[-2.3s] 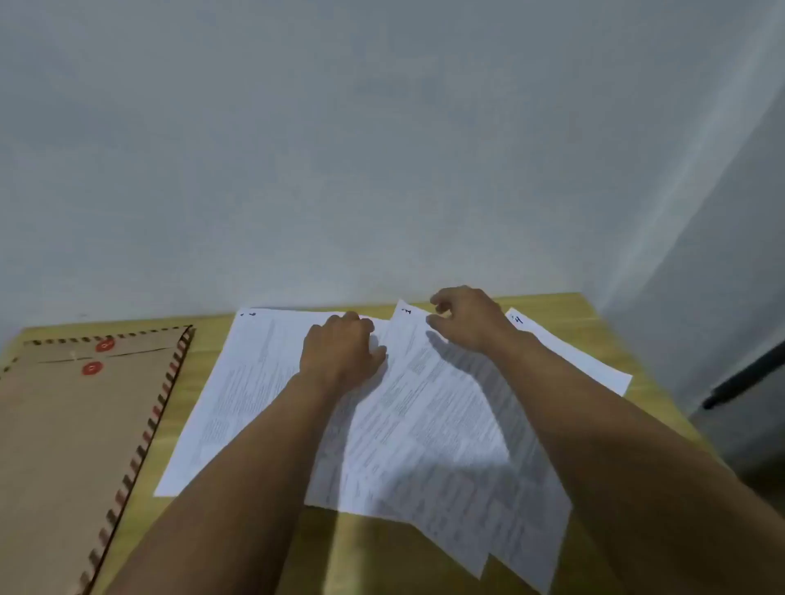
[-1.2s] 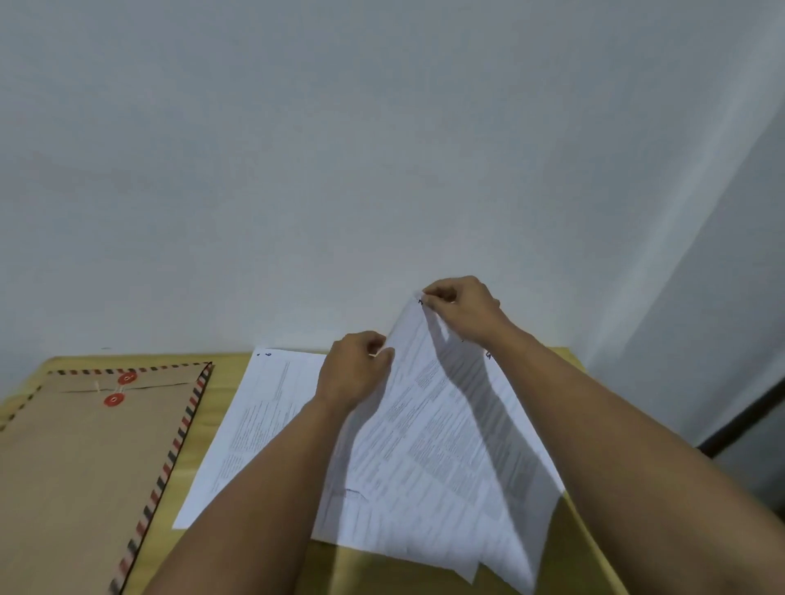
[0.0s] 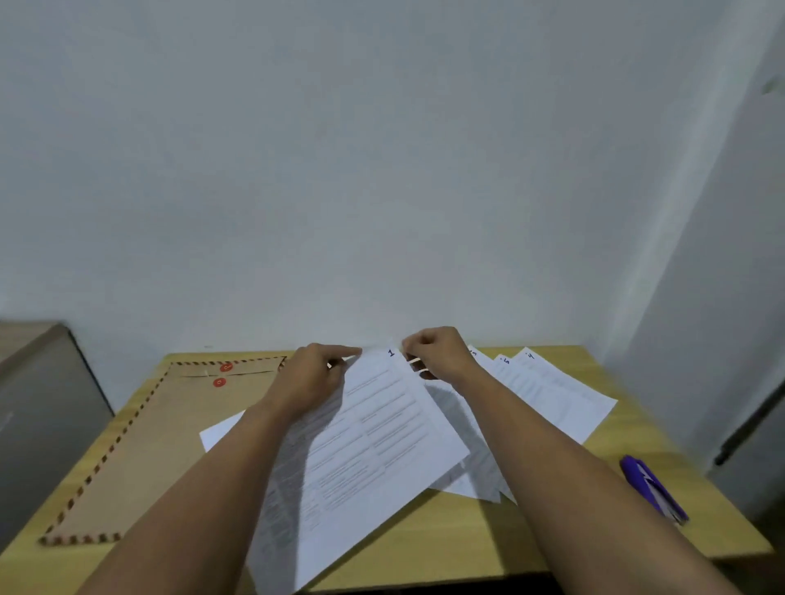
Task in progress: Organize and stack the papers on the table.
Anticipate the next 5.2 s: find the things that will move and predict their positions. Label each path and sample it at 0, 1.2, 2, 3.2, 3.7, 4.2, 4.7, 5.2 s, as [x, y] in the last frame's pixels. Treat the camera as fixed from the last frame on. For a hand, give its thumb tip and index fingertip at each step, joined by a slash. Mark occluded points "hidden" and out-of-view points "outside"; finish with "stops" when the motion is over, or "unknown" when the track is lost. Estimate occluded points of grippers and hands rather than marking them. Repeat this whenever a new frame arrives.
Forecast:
printed paper sheet numbered 1: [343, 454] [338, 460] [349, 403] [388, 395] [397, 375] [383, 437] stops
printed paper sheet numbered 2: [472, 442] [440, 409] [430, 317] hidden hidden hidden hidden hidden
left hand: [344, 360]/[363, 350] [334, 392]/[350, 385] [334, 313]/[354, 295] [359, 307]/[357, 295] [367, 306]/[370, 326] [367, 368]/[384, 352] [370, 390]/[388, 376] [368, 389]/[384, 382]
right hand: [408, 348]/[405, 355] [416, 336]/[414, 342] [430, 243]/[423, 252] [412, 297]/[406, 292] [428, 285]/[418, 283] [418, 356]/[419, 351] [482, 360]/[480, 350] [478, 355]/[472, 346]

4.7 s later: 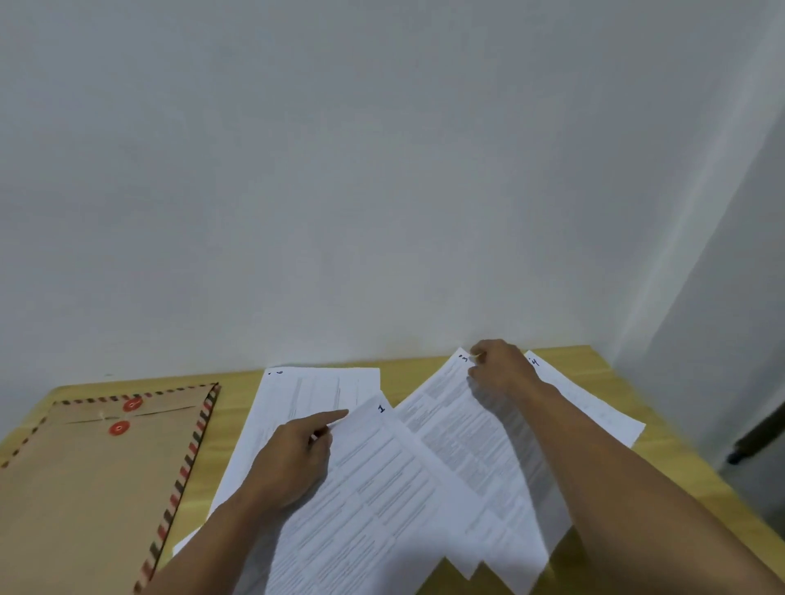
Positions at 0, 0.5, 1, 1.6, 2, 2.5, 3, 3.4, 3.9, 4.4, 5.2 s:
printed paper sheet numbered 1: [343, 515] [343, 510] [339, 503] [344, 457] [335, 480] [340, 462] [323, 516] [328, 521] [387, 510] [388, 512] [349, 523]
printed paper sheet numbered 3: [472, 448] [471, 441] [457, 391] [425, 303] hidden hidden hidden hidden hidden hidden hidden
printed paper sheet numbered 4: [583, 411] [583, 411] [583, 411] [583, 411] [583, 411] [583, 411] [583, 411] [583, 411] [583, 411] [564, 400] [566, 309]
left hand: [325, 431]/[349, 410] [322, 429]/[343, 419] [320, 401]/[346, 391] [308, 320]/[332, 320] [297, 308]/[310, 318] [286, 317]/[292, 318] [295, 359]/[323, 318] [297, 435]/[332, 396] [357, 431]/[382, 412] [362, 428]/[386, 407] [330, 402]/[363, 363]
right hand: [473, 374]/[469, 360] [468, 366]/[459, 355] [465, 277]/[456, 278] [426, 232]/[410, 243] [424, 235]/[401, 252] [407, 299]/[396, 286] [405, 349]/[387, 333] [499, 417]/[494, 403] [549, 396]/[571, 372] [562, 385]/[576, 389] [620, 224]/[605, 217]

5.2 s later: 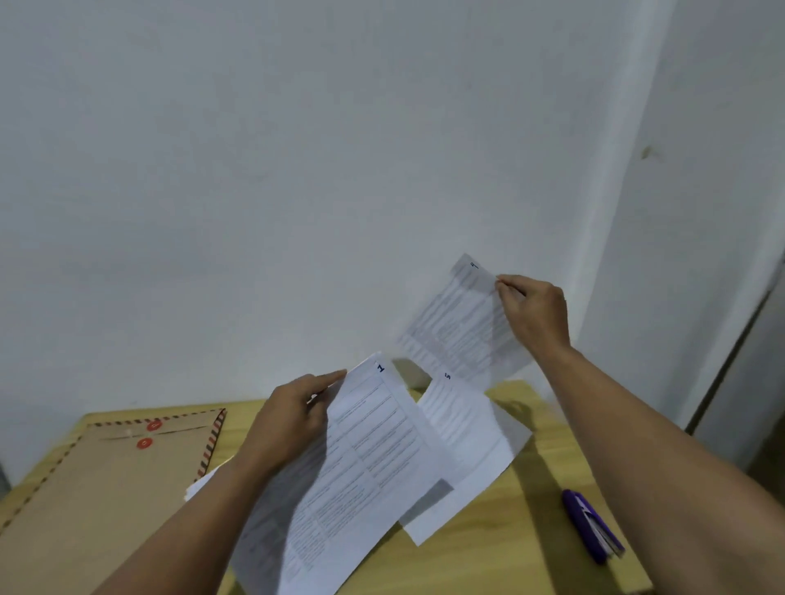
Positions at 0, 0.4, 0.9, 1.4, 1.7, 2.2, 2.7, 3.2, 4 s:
printed paper sheet numbered 1: [334, 478] [333, 439] [346, 420] [364, 436] [355, 469] [342, 505] [342, 501] [343, 468] [314, 484]
printed paper sheet numbered 4: [472, 337] [419, 342] hidden hidden hidden hidden hidden hidden hidden
printed paper sheet numbered 5: [460, 451] [460, 451] [460, 451] [460, 451] [460, 451] [443, 509] [447, 468] [382, 368] hidden
left hand: [323, 399]/[346, 372] [314, 360]/[326, 324] [309, 341]/[317, 322] [331, 352]/[327, 363] [337, 386]/[353, 374] [321, 434]/[328, 438] [323, 428]/[329, 431] [319, 385]/[323, 393] [278, 426]/[287, 423]
right hand: [501, 286]/[495, 282] [436, 294]/[431, 292] [396, 326]/[388, 325] [408, 341]/[403, 337] [426, 366]/[422, 365] [458, 449]/[478, 440] [471, 408]/[470, 414] [390, 347]/[382, 355] [355, 388]/[353, 386]

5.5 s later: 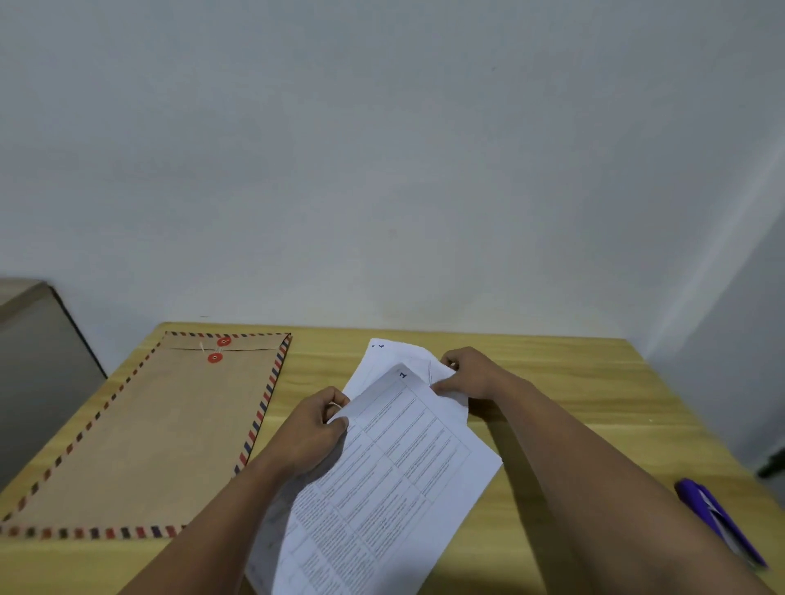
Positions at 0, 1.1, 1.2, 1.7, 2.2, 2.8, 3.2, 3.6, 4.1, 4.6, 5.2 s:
printed paper sheet numbered 1: [372, 491] [424, 452] [425, 452] [431, 444] [478, 398] [504, 387] [517, 329] [515, 356] [513, 382] [468, 410] [490, 489]
printed paper sheet numbered 6: [405, 374] [475, 288] [477, 268] hidden hidden hidden hidden hidden hidden hidden hidden
left hand: [341, 418]/[344, 420] [372, 332]/[374, 348] [366, 326]/[370, 341] [368, 322]/[370, 333] [385, 302]/[393, 313] [417, 341]/[427, 351] [418, 300]/[426, 313] [421, 331]/[432, 340] [426, 308]/[430, 331] [423, 248]/[407, 286] [483, 335]/[480, 354]
right hand: [432, 392]/[446, 382] [523, 292]/[514, 301] [528, 291]/[513, 296] [502, 320]/[497, 323] [536, 272]/[535, 268] [531, 352]/[528, 339] [542, 309]/[542, 291] [533, 343]/[531, 327] [534, 362]/[528, 345] [562, 322]/[551, 317] [516, 350]/[508, 358]

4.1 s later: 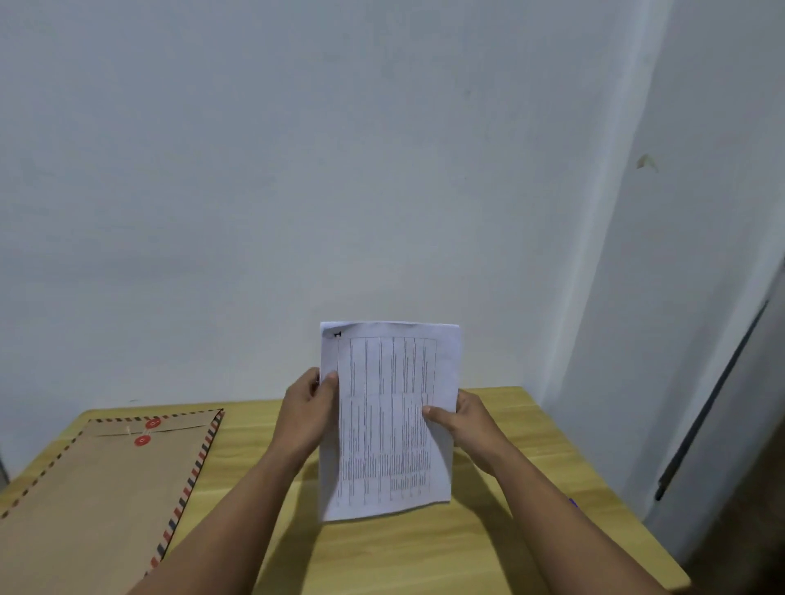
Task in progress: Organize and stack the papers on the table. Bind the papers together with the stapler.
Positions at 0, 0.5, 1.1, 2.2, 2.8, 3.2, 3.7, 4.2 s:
printed paper sheet numbered 1: [388, 420] [342, 438] [369, 503] [366, 534] [365, 542] stops
purple stapler: [573, 512] [573, 512] [573, 512] [573, 512] [561, 531] [464, 449] [460, 446] [453, 441]
left hand: [332, 371]/[338, 390] [325, 325]/[314, 355] [378, 389]/[376, 404] [377, 473]/[393, 447] [392, 475]/[392, 460] [400, 483]/[393, 469] stops
right hand: [424, 408]/[419, 395] [430, 373]/[426, 369] [405, 399]/[401, 407] [424, 452]/[427, 461] [534, 527]/[564, 524] [471, 441]/[470, 457] [458, 460]/[444, 454] [450, 414]/[438, 447]

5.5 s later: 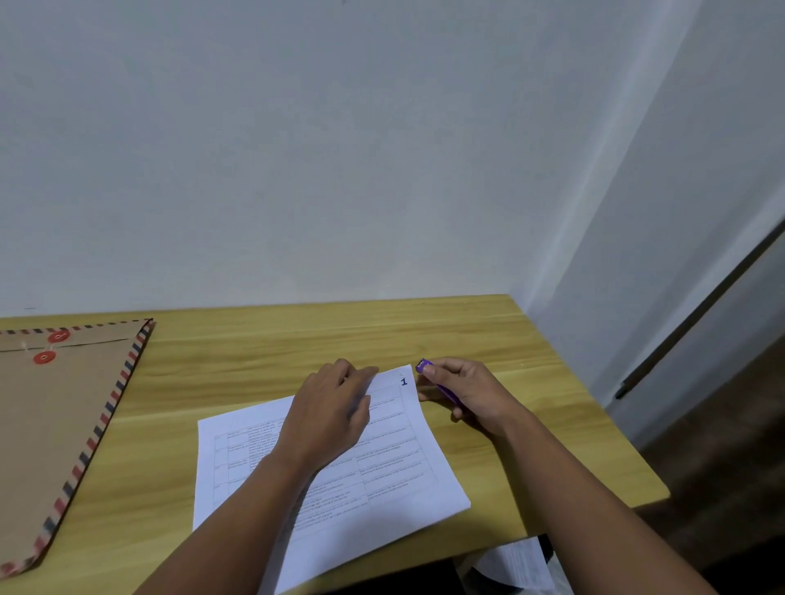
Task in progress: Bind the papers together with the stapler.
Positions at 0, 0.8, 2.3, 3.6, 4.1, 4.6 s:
printed paper sheet numbered 1: [329, 470] [328, 475] [329, 475] [360, 443] stops
purple stapler: [440, 384] [439, 392] [425, 388] [518, 394] [529, 410] hidden
left hand: [363, 400]/[373, 372] [361, 405]/[382, 377] [362, 404]/[380, 369] [398, 394]/[407, 378] [245, 377]/[247, 355] [8, 406]/outside
right hand: [422, 366]/[415, 372] [418, 405]/[418, 387] [409, 402]/[410, 392] [489, 392]/[515, 385] [408, 357]/[425, 343] [148, 374]/[164, 349]

